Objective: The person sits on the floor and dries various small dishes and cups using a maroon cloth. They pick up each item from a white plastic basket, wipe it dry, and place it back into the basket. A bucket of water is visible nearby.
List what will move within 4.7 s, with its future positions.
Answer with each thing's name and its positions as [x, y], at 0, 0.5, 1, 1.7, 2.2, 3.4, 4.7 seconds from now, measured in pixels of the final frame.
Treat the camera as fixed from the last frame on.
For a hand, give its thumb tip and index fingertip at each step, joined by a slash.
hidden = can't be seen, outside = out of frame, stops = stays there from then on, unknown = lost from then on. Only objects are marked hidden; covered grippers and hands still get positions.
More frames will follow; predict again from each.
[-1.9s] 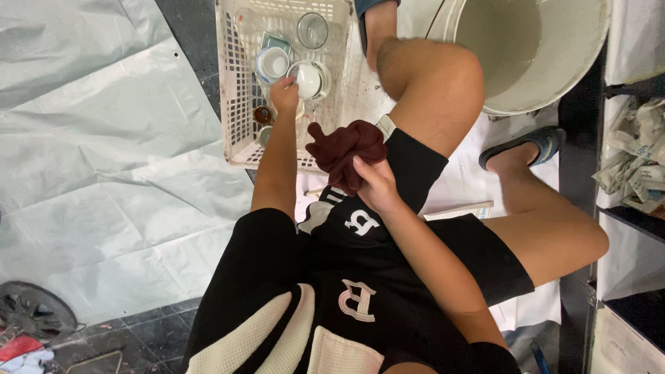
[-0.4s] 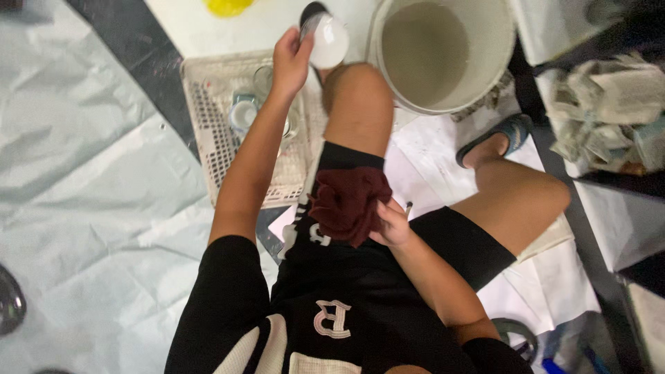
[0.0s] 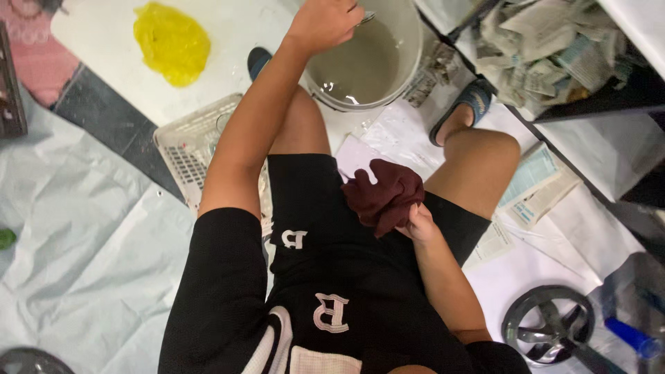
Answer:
maroon cloth: [384, 195] [445, 119] [401, 117] [389, 119] [397, 112] [392, 130] [402, 106]
small white dish with dark marking: [361, 17] [394, 102] [374, 112] [358, 100] hidden hidden hidden
left hand: [351, 27]/[350, 18] [393, 84]/[406, 73] [373, 103]/[381, 81] [349, 75]/[393, 82] [350, 79]/[387, 79] [383, 90]/[383, 88] [390, 94]/[389, 86]
right hand: [409, 196]/[370, 169] [398, 169]/[414, 126] [388, 139]/[396, 116] [369, 159]/[369, 137] [389, 147]/[384, 119] [404, 137]/[404, 121] [400, 111]/[410, 99]

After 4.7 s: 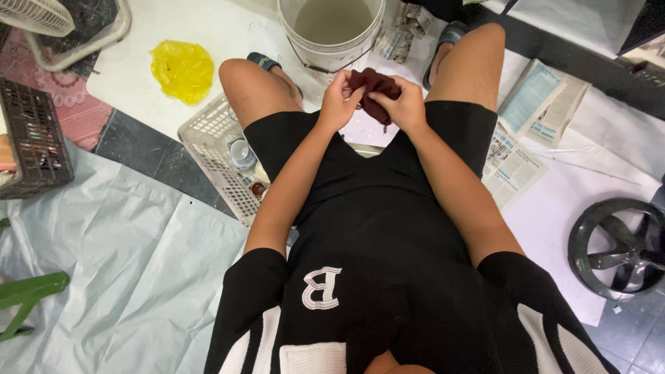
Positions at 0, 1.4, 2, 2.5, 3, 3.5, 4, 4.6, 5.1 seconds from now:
left hand: [363, 87]/[360, 81] [356, 80]/[354, 86] [365, 96]/[348, 95] [349, 78]/[352, 89] [364, 96]/[358, 96] [354, 81]/[345, 94] [347, 79]/[365, 80] [369, 94]/[369, 76] [374, 108]/[379, 93]
right hand: [373, 95]/[379, 83] [384, 85]/[382, 93] [371, 100]/[388, 96] [381, 91]/[381, 89] [373, 100]/[381, 92] [378, 98]/[379, 92] [380, 87]/[371, 100] [370, 102]/[372, 98] [386, 93]/[383, 91]

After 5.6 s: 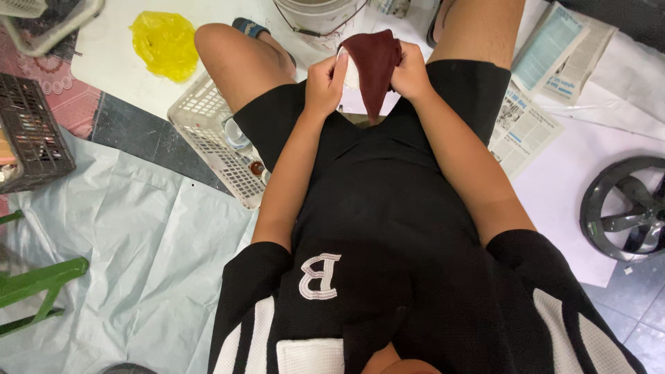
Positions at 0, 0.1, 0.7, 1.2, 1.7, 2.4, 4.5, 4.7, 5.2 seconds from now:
maroon cloth: [374, 66] [380, 62] [401, 31] [396, 25] [387, 37] [294, 117] [344, 140] [357, 95] [371, 52]
small white dish with dark marking: [351, 71] [351, 63] outside outside hidden hidden hidden hidden hidden
small white dish with blue pattern: hidden hidden hidden hidden hidden [245, 162] outside outside [322, 68]
left hand: [345, 56]/[337, 75] [340, 50]/[339, 75] outside/[339, 1] outside outside [214, 155]/[210, 152] outside outside [292, 38]/[304, 34]
right hand: [377, 57]/[377, 59] [382, 54]/[382, 50] [407, 37]/[396, 30] [403, 48]/[387, 24] [388, 46]/[375, 34] [294, 141]/[281, 136] [386, 116]/[365, 118] [381, 85]/[353, 81] [362, 89]/[358, 78]

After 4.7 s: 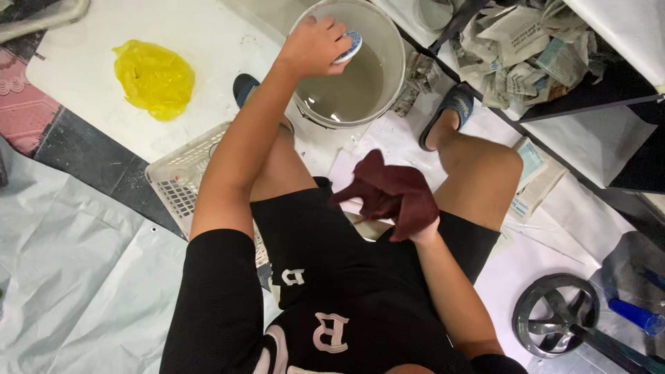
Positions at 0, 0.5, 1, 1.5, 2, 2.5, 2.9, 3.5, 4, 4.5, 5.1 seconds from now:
maroon cloth: [390, 194] [401, 141] [355, 143] [356, 149] [347, 146] [358, 166] [385, 153] [386, 148] [385, 151] [363, 173] [366, 199]
small white dish with blue pattern: [348, 47] [355, 152] hidden hidden hidden hidden hidden hidden hidden hidden [357, 174]
left hand: [344, 60]/[343, 44] [337, 123]/[344, 113] [334, 119]/[353, 111] [352, 138]/[361, 127] [323, 133]/[341, 123] [331, 145]/[348, 138] [376, 159]/[366, 147] [367, 151]/[370, 136] [367, 149]/[363, 123] [352, 184]/[343, 159] [356, 186]/[348, 161]
right hand: [418, 196]/[386, 177] [384, 173]/[381, 159] [355, 189]/[349, 171] [360, 180]/[349, 170] [371, 175]/[373, 135] [381, 162]/[377, 152] [401, 147]/[411, 153] [395, 153]/[411, 140] [400, 162]/[428, 146] [381, 173]/[378, 163] [379, 197]/[374, 191]

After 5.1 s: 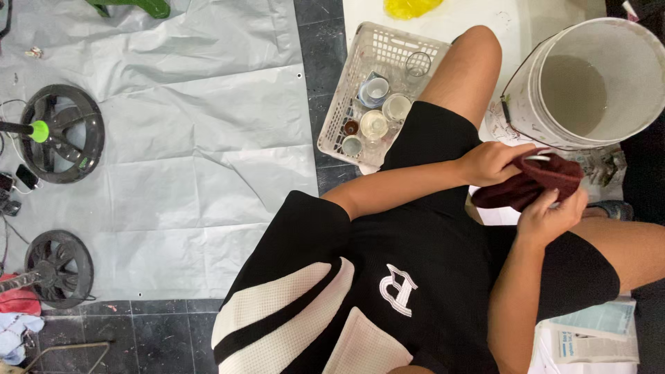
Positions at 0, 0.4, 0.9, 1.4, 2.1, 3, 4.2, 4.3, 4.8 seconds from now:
maroon cloth: [532, 182] [552, 170] [537, 174] [551, 165] [539, 162] [548, 157] [549, 170] [555, 158] [533, 171]
left hand: [526, 168]/[545, 142] [525, 166]/[542, 133] [532, 161]/[545, 144] [519, 156]/[546, 141] [523, 140]/[528, 136] [547, 158]/[525, 141] [539, 155]/[529, 154] [536, 155]/[533, 152] [532, 158]/[513, 158]
right hand: [553, 186]/[562, 175] [557, 187]/[580, 181] [561, 181]/[556, 182] [560, 174]/[573, 166] [577, 175]/[580, 171] [561, 172]/[569, 166] [572, 174]/[623, 171] [563, 173]/[600, 162] [559, 177]/[556, 179]

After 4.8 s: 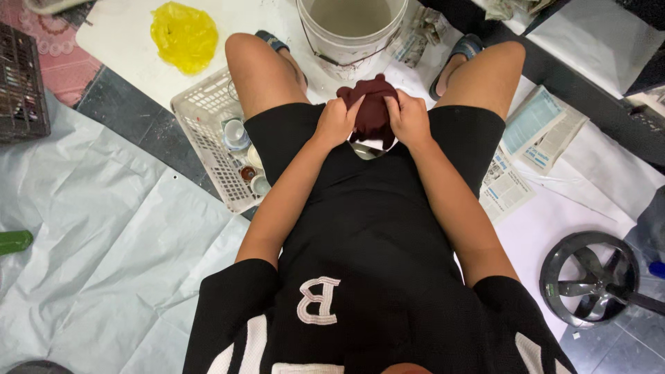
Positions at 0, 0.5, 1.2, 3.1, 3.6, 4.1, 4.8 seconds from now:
maroon cloth: [371, 107] [367, 104] [363, 101] [443, 85] [403, 129] [412, 79] [402, 127]
left hand: [361, 100]/[354, 109] [364, 108]/[356, 100] [362, 99]/[353, 97] outside/[350, 19] unknown
right hand: [386, 96]/[388, 98] [377, 106]/[395, 106] [378, 98]/[389, 97] [444, 76]/[431, 89] [391, 121]/[382, 126] [403, 78]/[400, 76] [428, 114]/[413, 100]

